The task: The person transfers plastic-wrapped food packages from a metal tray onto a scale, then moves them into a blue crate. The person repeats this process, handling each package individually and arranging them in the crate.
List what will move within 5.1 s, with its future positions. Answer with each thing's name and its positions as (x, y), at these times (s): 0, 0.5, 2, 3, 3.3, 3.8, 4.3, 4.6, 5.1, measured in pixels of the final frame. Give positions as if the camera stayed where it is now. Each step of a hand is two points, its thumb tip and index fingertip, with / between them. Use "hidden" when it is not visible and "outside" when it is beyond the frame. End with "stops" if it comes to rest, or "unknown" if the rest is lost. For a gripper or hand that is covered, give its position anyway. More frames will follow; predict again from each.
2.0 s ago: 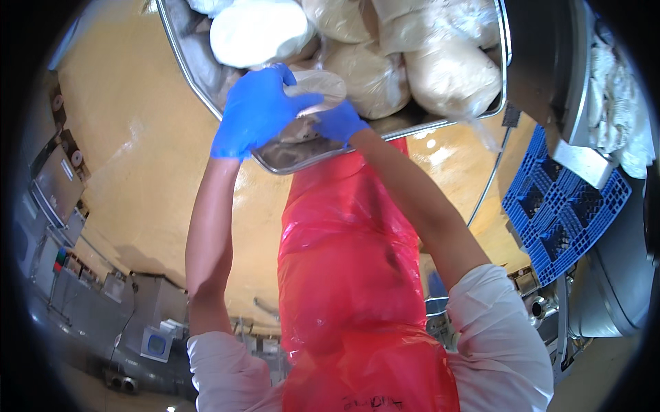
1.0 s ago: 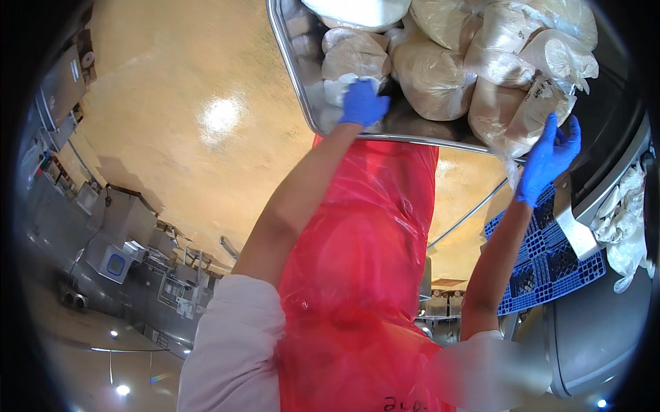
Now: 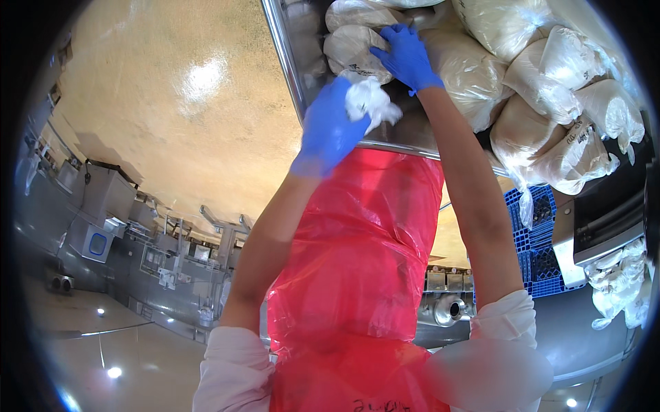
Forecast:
small labeled bag of beige powder: (357, 51) (423, 94) (602, 146) stops
bunch of small white plastic packets: (369, 101) (307, 169) (311, 172) (352, 112) (351, 96) (345, 93) (334, 100) (338, 124) (325, 115)
small white plastic packet: hidden hidden hidden (412, 74) (433, 94) (405, 67) (393, 49) stops
small white plastic packet: hidden hidden hidden hidden hidden hidden hidden (391, 99) (406, 82)
left hand: (369, 111)/(352, 89) (304, 177)/(282, 153) (325, 188)/(308, 171) (339, 103)/(365, 95) (351, 85)/(370, 69) (340, 89)/(357, 75) (335, 103)/(343, 93) (344, 134)/(344, 109) (335, 127)/(328, 111)
right hand: (375, 48)/(384, 36) (451, 140)/(457, 133) (382, 61)/(401, 41) (409, 98)/(405, 87) (428, 88)/(423, 88) (391, 70)/(393, 70) (358, 78)/(365, 68) (395, 98)/(391, 90) (405, 86)/(414, 80)

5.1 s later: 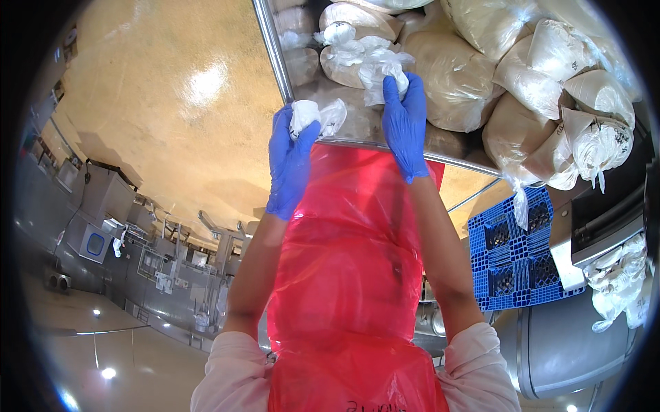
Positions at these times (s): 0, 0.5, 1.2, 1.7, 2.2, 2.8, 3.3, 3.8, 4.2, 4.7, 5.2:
small labeled bag of beige powder: (598, 142) (598, 142) (610, 125) (608, 172) (587, 164) (594, 323) (584, 289) (371, 380) (316, 337) (198, 290) (94, 242)
bunch of small white plastic packets: (317, 118) (347, 30) stops
small white plastic packet: (384, 77) (381, 49) hidden hidden hidden hidden hidden hidden hidden hidden hidden
left hand: (313, 123)/(307, 109) (346, 121)/(339, 108) (537, 282)/(535, 267) (436, 373)/(426, 354) (366, 334)/(359, 321) (569, 367)/(579, 343) (592, 359)/(602, 325) outside (303, 390)/(308, 368) (181, 326)/(181, 303) (80, 279)/(75, 254)
right hand: (384, 81)/(394, 76) (466, 178)/(476, 158) (619, 175)/(609, 166) (602, 214)/(594, 216) (571, 219)/(572, 216) (570, 384)/(573, 380) (601, 325)/(599, 311) (609, 198)/(626, 199) (587, 200)/(602, 194) (584, 206)/(589, 219) (457, 188)/(483, 189)

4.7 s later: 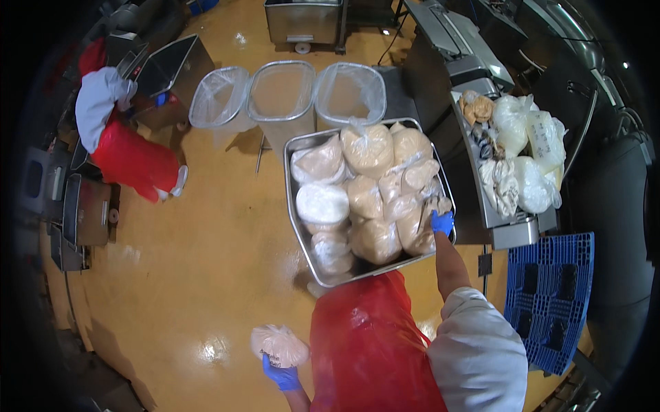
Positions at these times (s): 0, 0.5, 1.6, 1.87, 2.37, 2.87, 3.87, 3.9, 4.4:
small labeled bag of beige powder: (279, 345) (207, 296) (161, 158) (180, 116) (249, 39) (360, 29) (425, 128) (427, 131) hidden
large bag of beige powder: (368, 148) (368, 148) (368, 148) (368, 148) (368, 148) (387, 139) (380, 125) (378, 121) (387, 92)
three-ring stand with clear bag liners: (282, 93) (282, 93) (274, 69) (290, 68) (290, 16) (318, 6) hidden hidden hidden
left hand: (264, 355)/(270, 339) (192, 299)/(201, 286) (153, 163)/(154, 161) (174, 115)/(175, 116) (244, 36)/(241, 37) (357, 21)/(360, 28) (426, 129)/(429, 137) (425, 132)/(429, 140) (435, 90)/(425, 92)
right hand: (434, 212)/(451, 212) (378, 241)/(391, 240) (327, 97)/(323, 106) (342, 94)/(339, 95) (315, 41)/(316, 46) (394, 99)/(385, 110) (416, 92)/(411, 86) (414, 91)/(410, 84) (433, 40)/(430, 44)

